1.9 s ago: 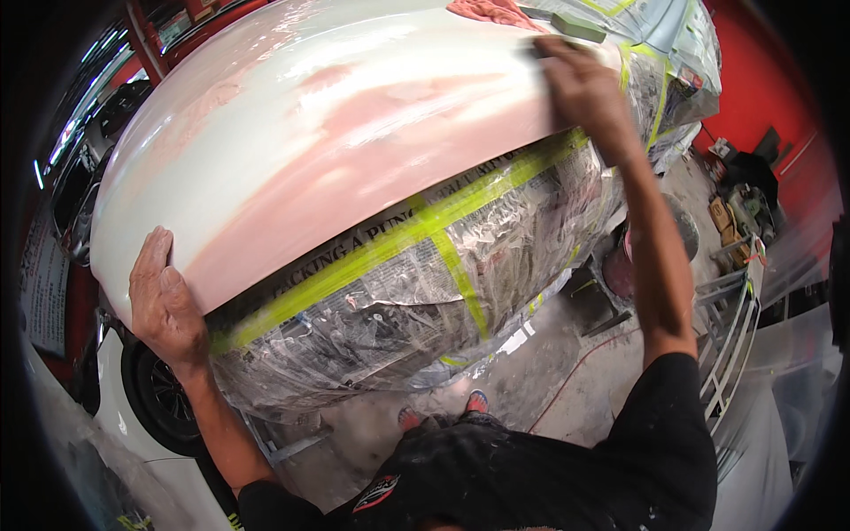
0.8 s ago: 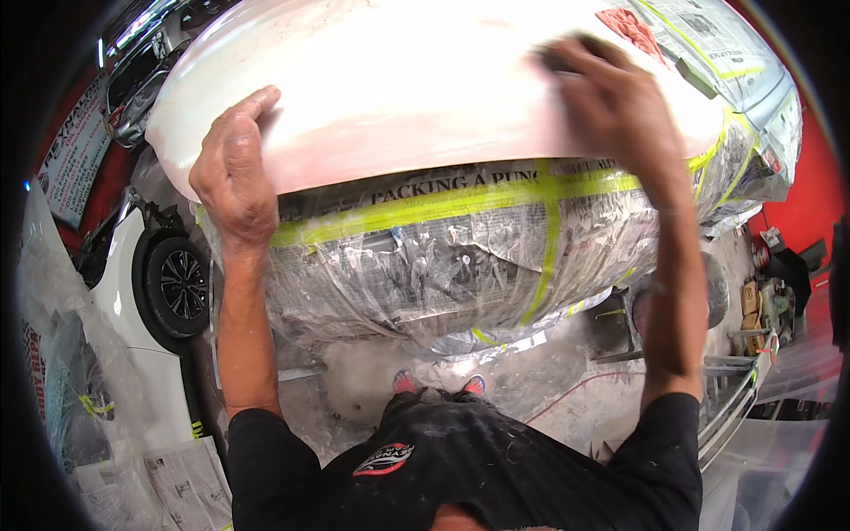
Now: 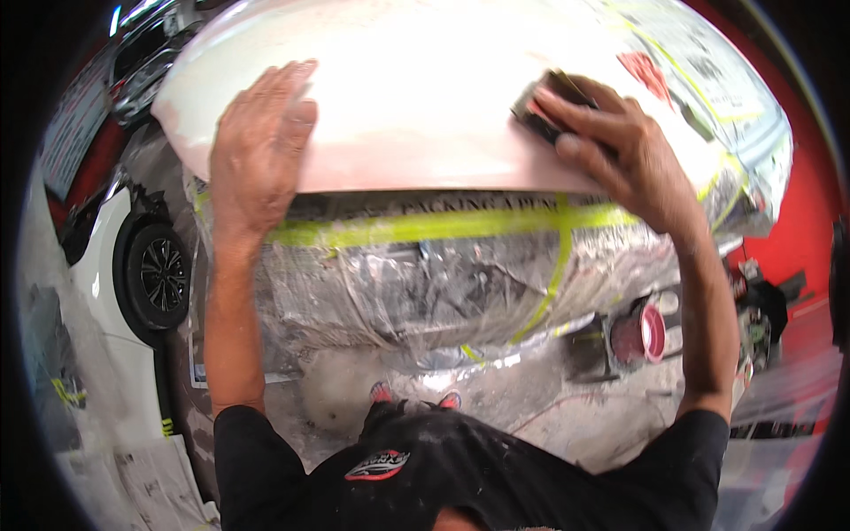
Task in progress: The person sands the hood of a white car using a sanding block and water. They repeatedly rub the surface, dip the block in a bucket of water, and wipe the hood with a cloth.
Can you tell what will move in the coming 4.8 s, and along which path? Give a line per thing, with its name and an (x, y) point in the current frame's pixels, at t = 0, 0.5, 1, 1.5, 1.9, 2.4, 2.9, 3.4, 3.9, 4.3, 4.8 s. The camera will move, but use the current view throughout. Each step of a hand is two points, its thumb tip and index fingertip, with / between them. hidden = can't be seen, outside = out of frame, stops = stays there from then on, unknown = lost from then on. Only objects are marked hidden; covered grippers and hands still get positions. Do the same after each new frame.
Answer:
long sanding block: (564, 127) (584, 90) (588, 99) (558, 115) (539, 146) (659, 321) (665, 313) (666, 256) (551, 107) (516, 84) (586, 82)
olive-yellow sandpaper sheet: (568, 88) (573, 46) (577, 54) (551, 65) (545, 108) (681, 285) (689, 277) (692, 210) (565, 67) (528, 46) (577, 46)
left hand: (320, 108)/(309, 68) (340, 113)/(320, 78) (328, 120)/(320, 81) (324, 125)/(311, 86) (406, 120)/(361, 56) (681, 177)/(648, 121) (616, 200)/(607, 107) (479, 237)/(467, 113) (381, 287)/(355, 183) (416, 267)/(399, 187) (352, 200)/(336, 142)
right hand: (569, 133)/(544, 93) (566, 67)/(557, 49) (571, 77)/(562, 57) (547, 102)/(537, 70) (534, 174)/(522, 132) (660, 315)/(672, 281) (670, 303)/(681, 272) (670, 235)/(680, 202) (543, 110)/(534, 67) (507, 85)/(500, 52) (570, 62)/(562, 54)

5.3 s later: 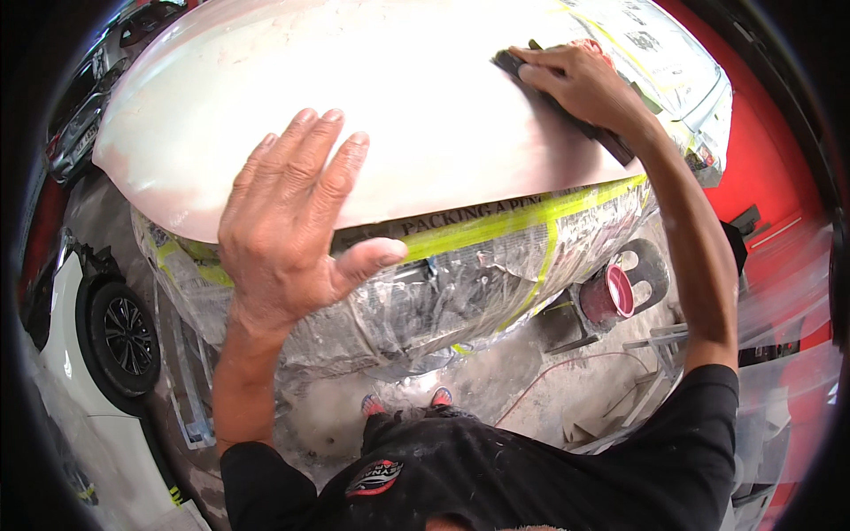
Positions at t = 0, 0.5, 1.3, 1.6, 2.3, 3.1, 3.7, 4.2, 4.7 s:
long sanding block: (564, 106) (569, 127) (538, 135) (576, 103) (576, 102) (549, 133) (589, 102) (536, 126) (561, 117)
olive-yellow sandpaper sheet: (534, 50) (543, 70) (500, 65) (551, 57) (535, 59) (514, 62) (522, 72) (530, 82) (564, 84)
right hand: (528, 77)/(514, 57) (540, 98)/(526, 74) (501, 109)/(483, 75) (548, 74)/(541, 63) (547, 78)/(543, 63) (508, 94)/(495, 69) (557, 69)/(556, 56) (525, 121)/(510, 87) (548, 124)/(541, 87)

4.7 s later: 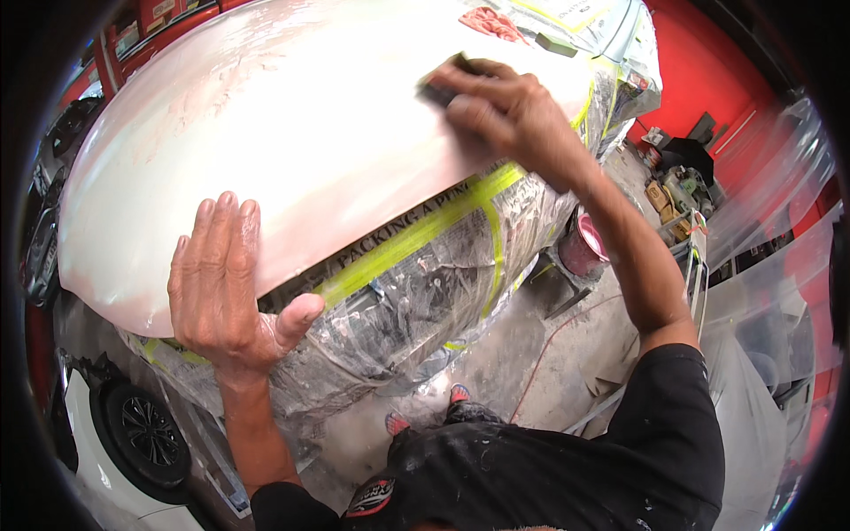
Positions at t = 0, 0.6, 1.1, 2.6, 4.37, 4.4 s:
long sanding block: (467, 98) (542, 85) (562, 86) (464, 83) (376, 78) (394, 73)
olive-yellow sandpaper sheet: (460, 65) (529, 55) (562, 54) (412, 52) hidden hidden
left hand: (334, 295)/(250, 208) (333, 277)/(261, 196) (368, 211)/(286, 138) (332, 199)/(236, 166) (292, 222)/(219, 181) (280, 232)/(209, 191)
right hand: (456, 111)/(440, 76) (521, 72)/(516, 65) (547, 66)/(542, 49) (427, 74)/(391, 65) (358, 64)/(345, 60) (371, 61)/(355, 56)

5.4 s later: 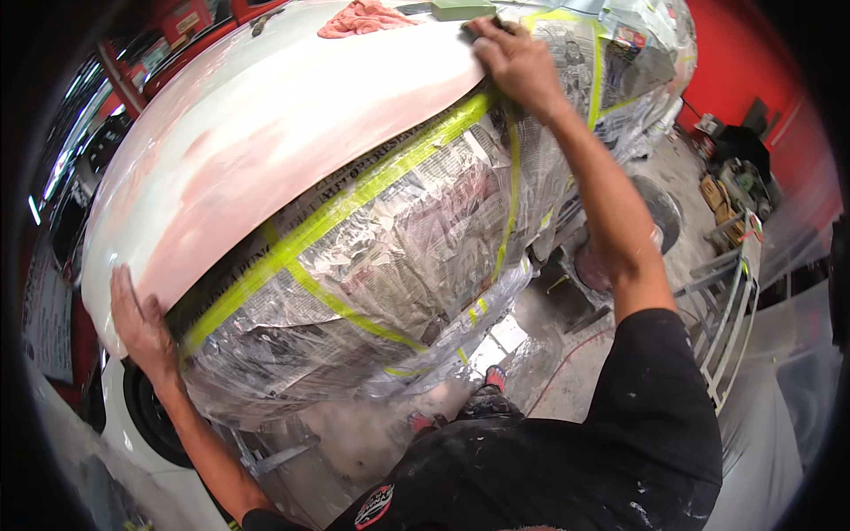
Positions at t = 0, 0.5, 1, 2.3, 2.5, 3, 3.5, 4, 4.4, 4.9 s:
long sanding block: (491, 46) (550, 94) (552, 112) (216, 150) (214, 144) (208, 189) (267, 167) (150, 275) (120, 309) (112, 325)
olive-yellow sandpaper sheet: (502, 27) (547, 53) (542, 64) (178, 155) (169, 151) (168, 187) (245, 149) (132, 274) (105, 311) (97, 327)
left hand: (151, 296)/(122, 266) (452, 89)/(372, 58) (332, 102)/(267, 104) (125, 291)/(114, 275) (123, 295)/(114, 275) (127, 289)/(116, 273) (132, 384)/(119, 362) (177, 439)/(162, 427) (175, 430)/(159, 417) (191, 439)/(176, 429)
right hand: (475, 45)/(474, 24) (542, 81)/(530, 54) (547, 95)/(530, 67) (203, 161)/(185, 161) (185, 164)/(174, 160) (193, 196)/(168, 198) (300, 171)/(250, 188) (170, 281)/(146, 299) (125, 311)/(114, 322) (110, 328)/(103, 338)

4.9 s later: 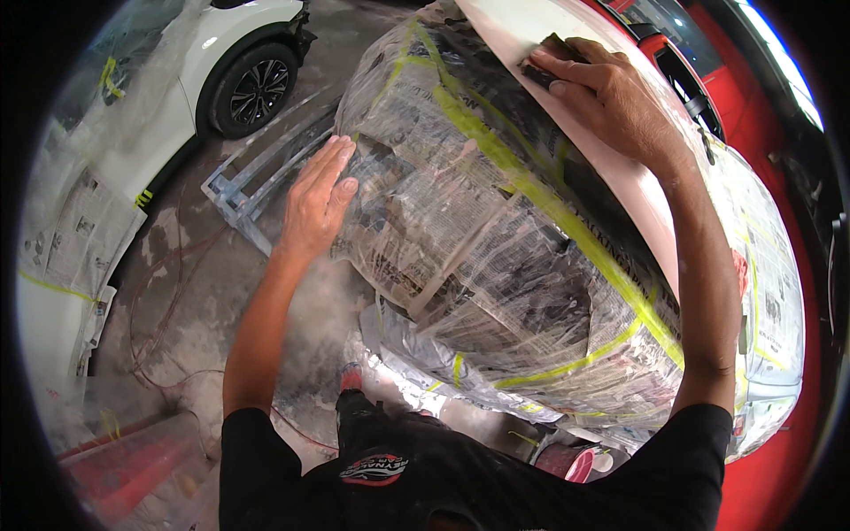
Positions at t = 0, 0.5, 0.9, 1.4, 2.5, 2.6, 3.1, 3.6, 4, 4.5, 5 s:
long sanding block: (564, 80) (645, 161) (716, 325) (724, 359) (651, 466) (652, 465) (654, 452) (649, 466) (657, 447) (617, 489) (572, 498)
olive-yellow sandpaper sheet: (558, 49) (642, 109) (722, 308) (727, 341) (653, 444) (654, 444) (654, 426) (651, 447) (650, 419) (613, 471) (566, 481)
left hand: (356, 179)/(350, 144) (438, 99)/(438, 60) (667, 195)/(682, 158) (708, 352)/(727, 327) (637, 135)/(597, 82) (653, 151)/(610, 87) (719, 316)/(710, 274) (664, 208)/(648, 136) (709, 361)/(723, 309) (717, 358)/(729, 329) (724, 325)/(734, 299)
right hand: (559, 75)/(533, 50) (634, 140)/(627, 113) (716, 320)/(726, 308) (726, 360)/(733, 347) (653, 459)/(666, 447) (654, 459)/(666, 447) (654, 447)/(667, 433) (650, 459)/(663, 446) (649, 441)/(666, 427) (618, 479)/(628, 472) (581, 486)/(578, 484)

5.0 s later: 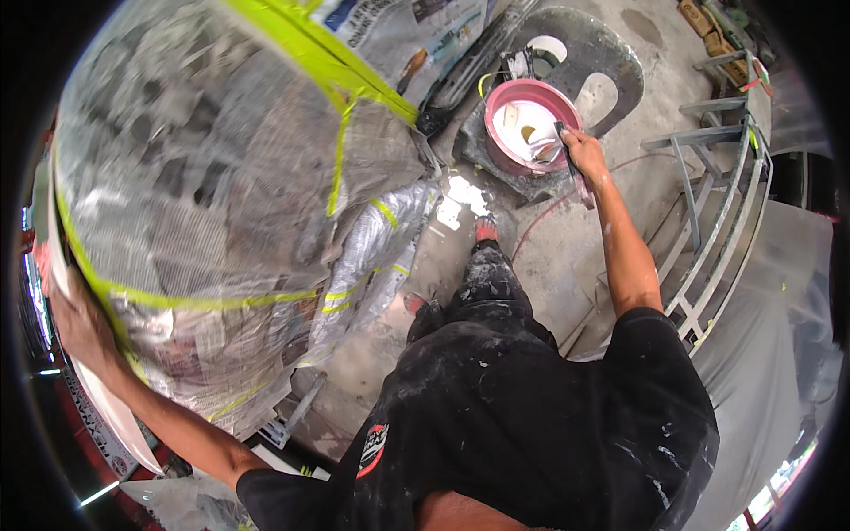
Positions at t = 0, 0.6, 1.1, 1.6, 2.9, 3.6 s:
long sanding block: (574, 165) (550, 149) (528, 126) stops
olive-yellow sandpaper sheet: (560, 134) (531, 148) (548, 151) (529, 148) (546, 110) (548, 125)
left hand: (68, 273)/(51, 259) (56, 280)/(44, 271) (53, 322)/(39, 315) (58, 328)/(44, 320) (60, 294)/(49, 286) (54, 337)/(47, 339)
right hand: (563, 133)/(564, 128) (537, 140)/(543, 140) (527, 152)/(542, 155) (537, 140)/(538, 141) (573, 89)/(567, 88) (518, 174)/(520, 175)

